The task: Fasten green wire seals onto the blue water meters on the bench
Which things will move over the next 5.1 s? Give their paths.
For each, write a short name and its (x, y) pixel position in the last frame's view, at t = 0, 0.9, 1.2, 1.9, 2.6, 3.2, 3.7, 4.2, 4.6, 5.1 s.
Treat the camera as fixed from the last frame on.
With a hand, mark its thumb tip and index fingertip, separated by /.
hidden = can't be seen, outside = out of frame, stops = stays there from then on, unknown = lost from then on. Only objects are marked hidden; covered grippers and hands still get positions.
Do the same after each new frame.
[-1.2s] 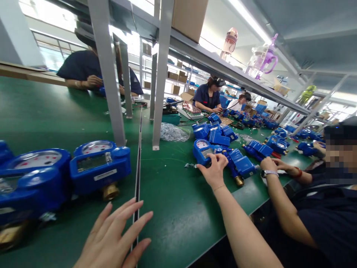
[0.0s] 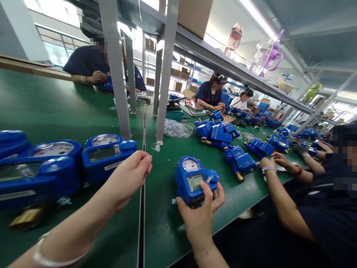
blue water meter: (194, 179) (199, 184) (186, 177) (191, 166) stops
blue water meter: (107, 156) (107, 156) (107, 156) (107, 156) (111, 161) (139, 185) (135, 189) (136, 188) (136, 187) (144, 183)
thin green wire: hidden hidden hidden (161, 212) (166, 205) hidden hidden hidden hidden (154, 210)
right hand: (181, 202)/(201, 186) (192, 203)/(215, 183) (172, 198)/(189, 177) (167, 208)/(161, 202) (176, 207)/(174, 206) (157, 219)/(156, 213) (157, 214)/(157, 211) (155, 214)/(154, 211) (152, 217)/(147, 215) (151, 213)/(149, 204)

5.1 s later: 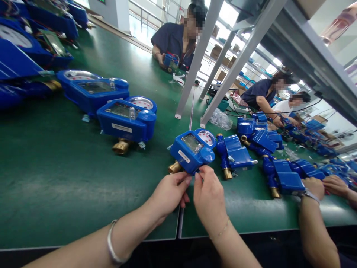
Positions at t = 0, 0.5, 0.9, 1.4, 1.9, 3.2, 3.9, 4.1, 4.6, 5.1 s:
thin green wire: (191, 176) (180, 186) (185, 227) (196, 192) (196, 188) (196, 187) (196, 188) (196, 187) (191, 186) (189, 182)
small light-blue plastic seal: (226, 208) (226, 208) (226, 208) (213, 173) (209, 172) (207, 175) (204, 177) stops
right hand: (200, 177)/(198, 169) (205, 189)/(203, 186) (205, 198)/(209, 179) (204, 189)/(208, 172) (205, 194)/(206, 176) (203, 199)/(205, 183) (199, 201)/(204, 187) (196, 203)/(202, 189) (198, 200)/(197, 191) (197, 193)/(195, 208)

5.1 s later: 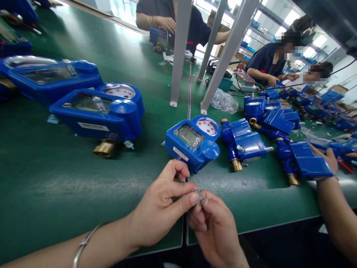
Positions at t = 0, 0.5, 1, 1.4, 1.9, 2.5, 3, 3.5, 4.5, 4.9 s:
blue water meter: (192, 144) (192, 144) (192, 144) (192, 144) (192, 144) (192, 144) (202, 157) (177, 139) (173, 138) (173, 138)
thin green wire: (189, 186) (196, 193) (193, 190) (191, 186) (192, 188) (194, 189) (193, 188) (181, 177) (177, 173) (176, 177)
small light-blue plastic seal: (201, 198) (201, 202) (199, 201) (197, 206) (197, 210) (198, 216) (197, 201) (187, 194) (181, 191) (179, 190)
left hand: (196, 194)/(197, 209) (194, 199)/(181, 218) (199, 199)/(191, 218) (198, 197)/(191, 217) (202, 201)/(190, 221) (208, 205)/(193, 225) (208, 197)/(188, 213) (191, 191)/(184, 209) (184, 182)/(177, 201) (182, 181)/(174, 200)
right hand: (200, 198)/(199, 217) (207, 210)/(200, 202) (201, 207)/(196, 217) (199, 215)/(194, 208) (199, 218)/(194, 223) (202, 218)/(197, 225) (201, 209)/(196, 208) (190, 192)/(189, 210) (181, 173)/(177, 178) (180, 171)/(178, 172)

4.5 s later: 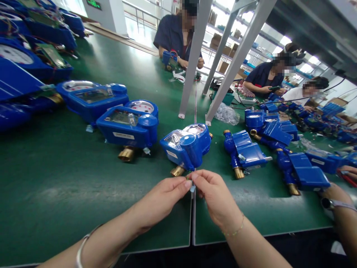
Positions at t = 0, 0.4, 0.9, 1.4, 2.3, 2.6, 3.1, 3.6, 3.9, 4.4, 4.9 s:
blue water meter: (186, 147) (186, 147) (186, 147) (186, 147) (186, 147) (186, 147) (186, 147) (180, 149) (191, 154) (171, 129) (174, 129)
blue water meter: (128, 125) (128, 125) (128, 125) (128, 125) (128, 125) (128, 125) (128, 125) (123, 127) (124, 122) (110, 108) (110, 108)
blue water meter: (93, 99) (93, 99) (93, 99) (93, 99) (93, 99) (93, 99) (93, 99) (93, 99) (93, 99) (76, 97) (59, 108)
small light-blue plastic seal: (192, 189) (191, 188) (190, 189) (187, 187) (188, 179) (190, 178) (188, 172) hidden hidden hidden hidden
left hand: (196, 181)/(189, 198) (194, 180)/(186, 197) (191, 181)/(181, 196) (190, 179)/(179, 194) (190, 173)/(184, 185) (193, 171)/(189, 182) (187, 165)/(184, 187) (139, 151)/(125, 122) (142, 142)/(130, 119) (105, 110)/(87, 90) (15, 98)/(35, 82)
right hand: (192, 174)/(188, 179) (192, 172)/(189, 173) (195, 189)/(191, 181) (192, 192)/(189, 193) (191, 186)/(190, 184) (192, 177)/(193, 184) (195, 169)/(194, 177) (175, 164)/(188, 140) (193, 171)/(212, 152) (177, 140)/(191, 124) (180, 139)/(195, 125)

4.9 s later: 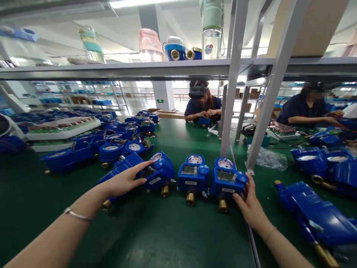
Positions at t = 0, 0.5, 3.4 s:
blue water meter: (312, 216) (312, 216) (338, 220)
blue water meter: (228, 181) (221, 176) (229, 164)
blue water meter: (160, 172) (166, 166) (183, 157)
left hand: (152, 173)/(154, 160) (166, 177)/(169, 157) (295, 265)/(286, 219)
right hand: (236, 191)/(246, 174) (229, 187)/(238, 168) (352, 228)/(341, 212)

